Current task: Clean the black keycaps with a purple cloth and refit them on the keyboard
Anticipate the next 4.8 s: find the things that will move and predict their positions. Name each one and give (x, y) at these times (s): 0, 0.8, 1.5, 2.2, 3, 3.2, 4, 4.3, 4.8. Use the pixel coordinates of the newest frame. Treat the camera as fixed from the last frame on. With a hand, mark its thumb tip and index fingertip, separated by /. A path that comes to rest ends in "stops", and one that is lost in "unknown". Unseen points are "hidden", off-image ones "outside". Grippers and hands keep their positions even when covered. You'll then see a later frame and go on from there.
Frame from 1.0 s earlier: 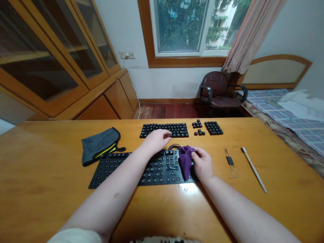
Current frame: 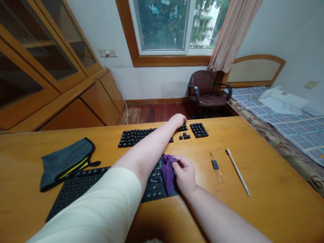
purple cloth: (168, 171) (168, 172) (167, 172) (164, 178) stops
black keycap: (183, 124) (185, 122) (156, 158) (158, 169) stops
left hand: (184, 123)/(187, 122) (184, 122)/(186, 121) (157, 159)/(161, 152) (161, 171)/(160, 170) (161, 171)/(160, 170) (162, 173)/(161, 169) (161, 168)/(162, 162) (160, 169)/(162, 168) (160, 169)/(162, 167)
right hand: (173, 162)/(170, 161) (172, 162)/(170, 161) (172, 162)/(169, 160) (164, 171)/(161, 167) (167, 168)/(164, 169) (167, 167)/(164, 169) (165, 169)/(163, 165) (165, 171)/(163, 170) (163, 172)/(162, 166)

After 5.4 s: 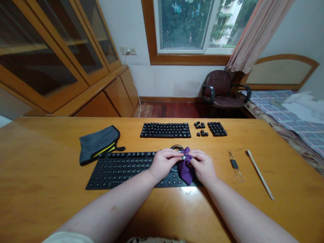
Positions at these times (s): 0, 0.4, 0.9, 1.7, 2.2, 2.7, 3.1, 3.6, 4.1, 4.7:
purple cloth: (185, 167) (186, 167) (186, 167) (187, 167) (187, 164) (188, 163) (189, 164) (196, 160) stops
black keycap: (184, 157) (184, 157) (184, 158) (182, 154) (180, 152) (176, 145) (174, 149) (178, 150) stops
left hand: (181, 158)/(183, 156) (182, 159)/(185, 156) (181, 160)/(185, 157) (183, 161)/(187, 158) (180, 155)/(183, 150) (174, 146)/(179, 142) (172, 150)/(176, 147) (177, 151)/(181, 148) (178, 152)/(182, 150) (177, 153)/(182, 151)
right hand: (188, 157)/(186, 160) (186, 159)/(184, 156) (187, 158)/(186, 162) (189, 158)/(188, 162) (191, 156)/(188, 158) (194, 156)/(191, 158) (196, 155)/(194, 157) (207, 149)/(205, 153) stops

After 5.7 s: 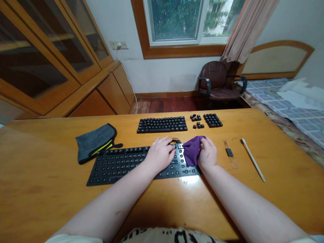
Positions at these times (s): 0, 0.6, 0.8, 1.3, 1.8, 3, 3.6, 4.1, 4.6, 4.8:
purple cloth: (192, 150) (192, 149) (192, 149) (191, 149) (190, 148) (190, 151) (205, 150) (169, 165) stops
black keyboard base: (144, 163) (144, 163) (144, 163) (144, 163) (144, 163) (154, 163) (162, 161) (183, 158) (180, 158) (180, 158)
left hand: (175, 151)/(176, 149) (193, 111)/(192, 113) (194, 111)/(194, 113) (196, 114)/(195, 115) (196, 116)/(197, 115) (107, 163)/(105, 155) (124, 170)/(118, 157) (138, 163)/(137, 152) (138, 119)/(139, 120) (141, 118)/(141, 119)
right hand: (201, 139)/(200, 143) (200, 138)/(197, 140) (199, 138)/(197, 140) (198, 137)/(196, 139) (198, 137)/(195, 139) (196, 142)/(194, 143) (217, 139)/(212, 140) (169, 156)/(169, 160) (170, 159)/(170, 162) (171, 159)/(170, 162)

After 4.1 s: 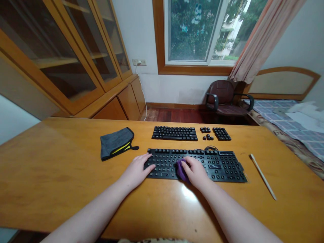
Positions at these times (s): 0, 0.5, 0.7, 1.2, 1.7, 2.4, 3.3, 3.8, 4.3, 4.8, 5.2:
black keycap: (155, 127) (155, 127) (155, 127) (155, 126) (154, 122) (179, 156) (181, 163) (182, 164) (180, 162) stops
left hand: (154, 165)/(152, 155) (153, 126)/(154, 126) (156, 124)/(155, 126) (156, 126)/(155, 126) (155, 124)/(153, 124) (178, 160)/(180, 154) (180, 164)/(180, 163) (180, 165)/(181, 163) (181, 165)/(180, 159) stops
right hand: (182, 161)/(181, 165) (183, 164)/(182, 167) (183, 164)/(182, 167) (184, 163)/(183, 167) (184, 164)/(182, 166) (190, 158)/(186, 157) (186, 163)/(184, 165) (184, 164)/(182, 166) (185, 163)/(183, 165) (185, 163)/(183, 163) (184, 163)/(181, 161)

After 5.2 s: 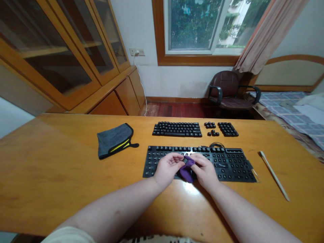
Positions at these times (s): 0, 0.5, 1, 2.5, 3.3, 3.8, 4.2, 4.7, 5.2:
black keycap: (185, 161) (185, 163) (185, 162) (185, 164) (186, 161) (182, 157) (174, 152) (158, 150) (151, 150)
left hand: (183, 163)/(183, 157) (184, 165)/(183, 162) (184, 164)/(183, 163) (183, 166)/(186, 167) (184, 165)/(186, 159) (182, 161)/(181, 155) (172, 155)/(173, 148) (157, 153)/(157, 148) (151, 153)/(154, 148)

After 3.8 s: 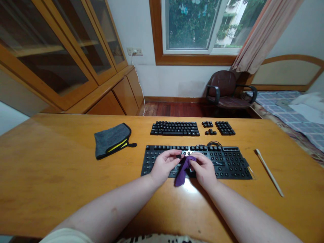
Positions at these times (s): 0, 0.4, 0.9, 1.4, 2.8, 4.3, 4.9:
black keycap: (180, 156) (171, 151) (156, 149) (149, 149) (147, 148) stops
left hand: (180, 160)/(179, 154) (170, 153)/(171, 146) (155, 152)/(155, 147) (149, 152)/(152, 148) (145, 152)/(148, 150) (146, 160)/(149, 155) (147, 134)/(147, 136)

